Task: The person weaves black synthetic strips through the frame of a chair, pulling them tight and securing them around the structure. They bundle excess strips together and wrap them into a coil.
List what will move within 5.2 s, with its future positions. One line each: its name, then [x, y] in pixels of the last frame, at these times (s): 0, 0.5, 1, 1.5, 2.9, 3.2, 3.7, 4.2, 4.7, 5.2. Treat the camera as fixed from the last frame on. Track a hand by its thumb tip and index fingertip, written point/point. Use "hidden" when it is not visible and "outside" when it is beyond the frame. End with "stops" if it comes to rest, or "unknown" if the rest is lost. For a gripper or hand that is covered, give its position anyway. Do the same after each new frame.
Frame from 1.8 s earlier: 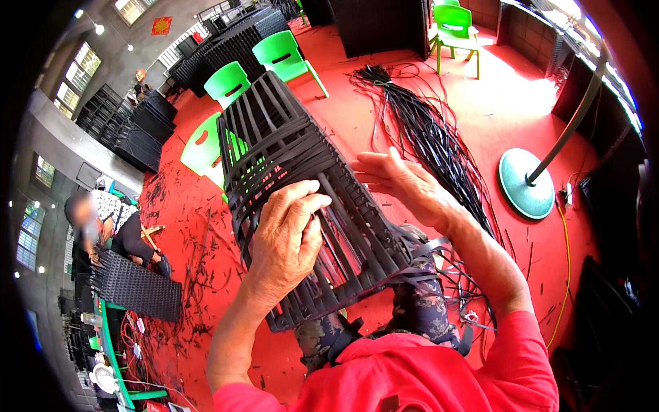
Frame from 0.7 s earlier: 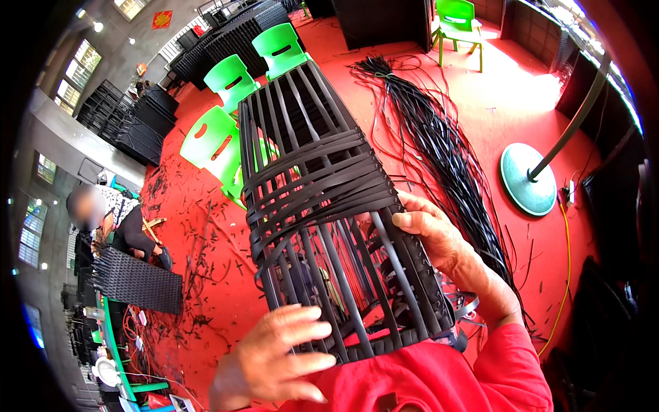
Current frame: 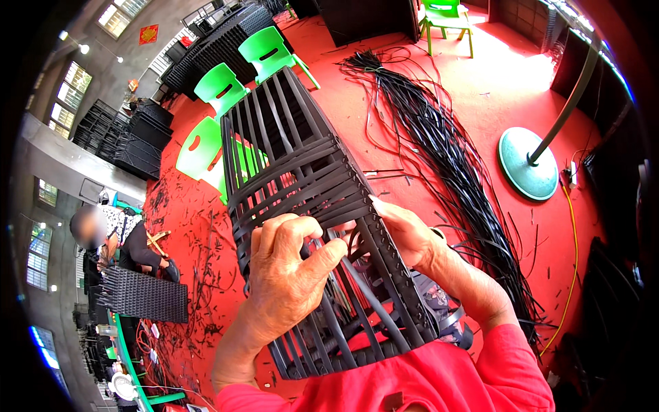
black woven chair frame: [317, 221] [318, 221] [317, 216] [313, 216] [331, 213] [332, 217] [330, 216] [329, 217] [327, 217] [329, 227]
bunch of black weaving strips: [309, 196] [313, 200] [315, 195] [306, 196] [318, 178] [318, 178] [335, 180] [336, 185] [331, 190] [369, 209]
left hand: [318, 261]/[346, 245] [317, 265]/[345, 249] [323, 261]/[347, 249] [324, 266]/[354, 247] [343, 257]/[367, 237] [341, 257]/[365, 238] [345, 257]/[368, 237] [343, 261]/[371, 239] [352, 264]/[375, 239] [350, 295]/[378, 267]
right hand: [373, 206]/[342, 212] [329, 228]/[319, 214] [324, 224]/[304, 175] [310, 202]/[301, 177] [364, 183]/[375, 173] [380, 174]/[375, 171] [395, 168]/[385, 162] [390, 135]/[398, 140] [400, 154]/[393, 164] [439, 182]/[440, 173]

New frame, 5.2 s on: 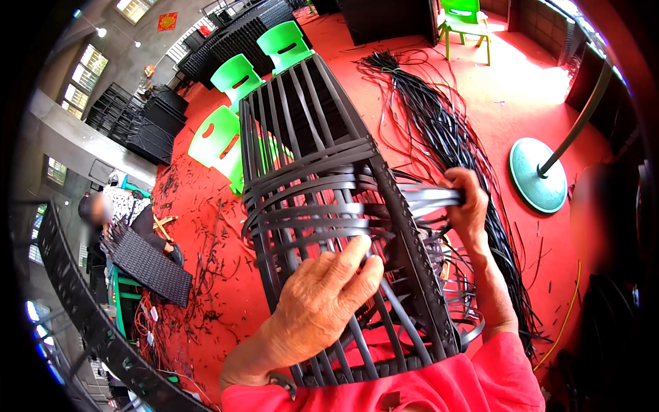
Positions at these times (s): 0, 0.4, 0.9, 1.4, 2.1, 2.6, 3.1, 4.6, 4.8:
black woven chair frame: [335, 218] [353, 215] [348, 210] [347, 207] [349, 203] [346, 204] [343, 205] [339, 212] [348, 220]
bunch of black weaving strips: [376, 206] [416, 193] [440, 198] [459, 231] [453, 264] hidden hidden [345, 126] [363, 88]
left hand: [350, 287]/[380, 261] [352, 252]/[381, 233] [347, 253]/[377, 233] [347, 251]/[379, 231] [358, 248]/[393, 225] [357, 248]/[387, 225] [358, 248]/[392, 224] [228, 135]/[228, 142] [339, 75]/[337, 86]
right hand: [446, 185]/[448, 176] [491, 196]/[484, 183] [537, 195]/[539, 194] [565, 259]/[563, 262] [483, 226]/[481, 217] [365, 164]/[356, 157] [352, 163]/[341, 152] [337, 150]/[323, 139] [344, 143]/[327, 133]

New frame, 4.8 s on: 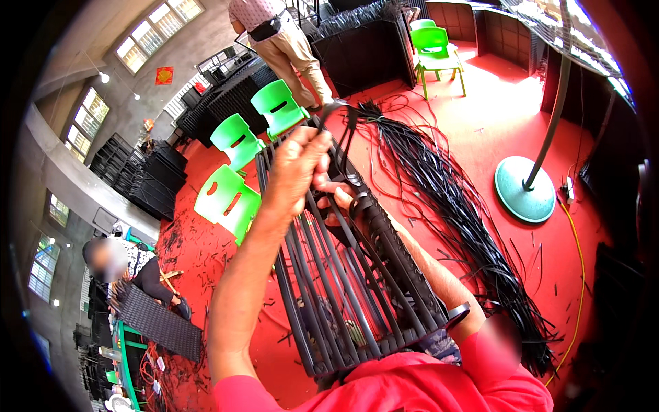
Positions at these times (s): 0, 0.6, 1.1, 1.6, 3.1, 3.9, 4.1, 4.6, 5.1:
black woven chair frame: [345, 257] [341, 249] [344, 251] [345, 254] [345, 245] [330, 242] [327, 245] [328, 242] [332, 240]
bunch of black weaving strips: [345, 144] [361, 148] [362, 157] [359, 162] [348, 199] [350, 197] [357, 193] [365, 193] [364, 197]
left hand: [324, 137]/[324, 146] [342, 128]/[348, 137] [352, 127]/[357, 135] [338, 125]/[344, 133] [309, 334]/[322, 314] [309, 324]/[334, 309] [321, 323]/[337, 307] [323, 333]/[340, 309] [314, 333]/[336, 309]
right hand: [335, 192]/[320, 186] [332, 203]/[323, 199] [325, 200]/[318, 195] [329, 203]/[323, 197] [352, 197]/[351, 192] [360, 190]/[358, 187] [367, 187]/[366, 184] [377, 185]/[377, 183] [381, 188]/[380, 185]

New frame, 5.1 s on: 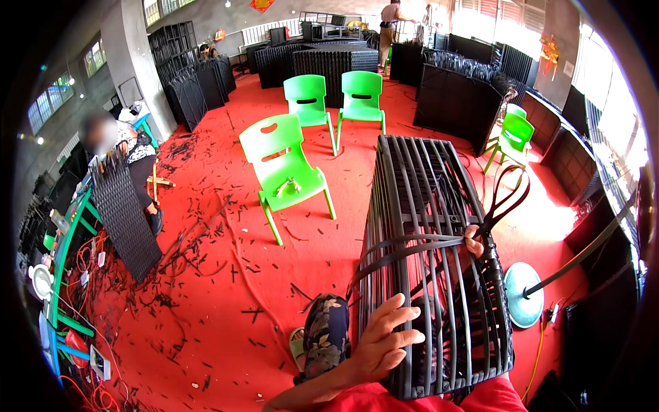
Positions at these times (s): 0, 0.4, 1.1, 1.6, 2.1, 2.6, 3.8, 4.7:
black woven chair frame: [432, 266] [430, 263] [422, 266] [437, 282] [453, 284] [460, 288] [410, 276] [418, 280]
bunch of black weaving strips: [458, 240] [455, 239] [465, 242] [492, 250] [501, 248] [494, 242] [446, 246] [450, 308]
left hand: [402, 353]/[420, 333] [403, 353]/[422, 333] [426, 357]/[446, 329] [461, 375]/[475, 340] [450, 367]/[453, 351] [414, 334]/[411, 332] [456, 303]/[473, 274] [456, 298]/[457, 279]
right hand: [478, 243]/[476, 239] [481, 243]/[479, 239] [490, 241]/[488, 237] [517, 239]/[515, 236] [522, 244]/[520, 240] [511, 241]/[508, 237] [462, 251]/[448, 243] [509, 369]/[508, 376]

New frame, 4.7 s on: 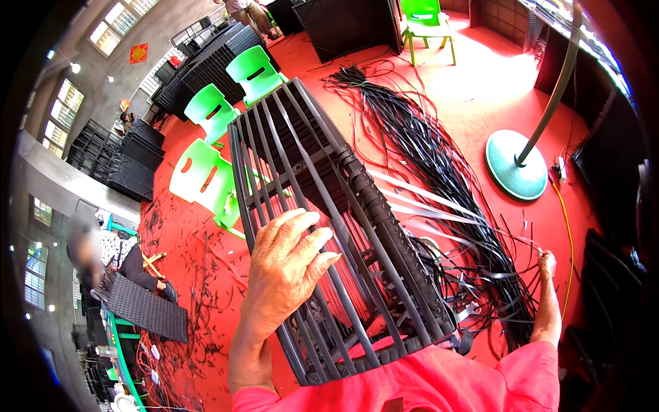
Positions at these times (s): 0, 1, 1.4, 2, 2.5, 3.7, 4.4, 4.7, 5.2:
black woven chair frame: [329, 237] [323, 238] [324, 237] [322, 246] [319, 239] [285, 239] [288, 237] [287, 235] [286, 242]
bunch of black weaving strips: [443, 216] [443, 261] [443, 261] [443, 261] [443, 261] [443, 261] [332, 270] [335, 262] [346, 261]
left hand: [340, 256]/[329, 235] [227, 202]/[221, 189] [298, 158]/[292, 156] [281, 173]/[280, 158] [272, 148]/[273, 141] [216, 165]/[221, 161] [207, 167]/[210, 157] [211, 167]/[215, 158] [217, 160]/[220, 154]
right hand: [539, 250]/[543, 257] [449, 301]/[448, 295] [418, 344]/[418, 332] [378, 329]/[376, 317] [360, 312]/[357, 300] [339, 311]/[337, 296] [294, 207]/[292, 208] [290, 203]/[284, 185] [310, 205]/[282, 236]

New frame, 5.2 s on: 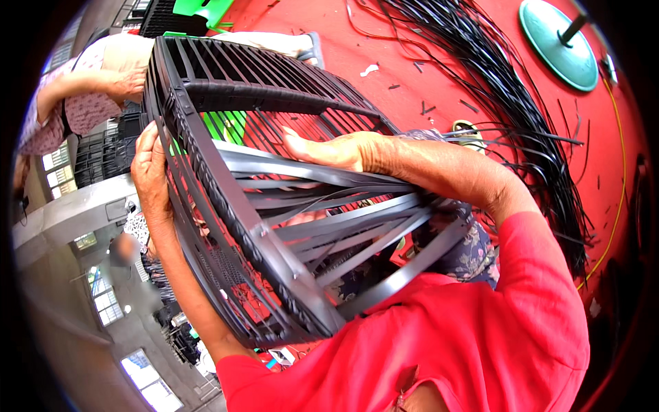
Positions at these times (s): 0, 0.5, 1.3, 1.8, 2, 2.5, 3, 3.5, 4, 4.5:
black woven chair frame: [273, 185] [277, 177] [275, 178] [280, 169] stops
bunch of black weaving strips: [345, 211] [378, 232] [418, 60] [424, 73] [418, 89] [417, 112] [454, 163] [397, 154] [401, 132] [398, 148]
left hand: [155, 135]/[160, 122] [158, 131]/[162, 118] [162, 130]/[163, 116] [176, 366]/[196, 360] [444, 352]/[415, 220] [444, 257]/[397, 169] [394, 228]/[364, 187] [296, 167]/[299, 145] [258, 128]/[266, 107] [270, 162]/[301, 130]
right hand: [283, 133]/[265, 180] [467, 298]/[413, 243] [550, 4]/outside [543, 44]/[539, 34] [531, 67]/[528, 61] [510, 98]/[509, 96] [496, 141]/[497, 89] [379, 216]/[370, 146] [368, 211]/[358, 141] [345, 148]/[337, 105]

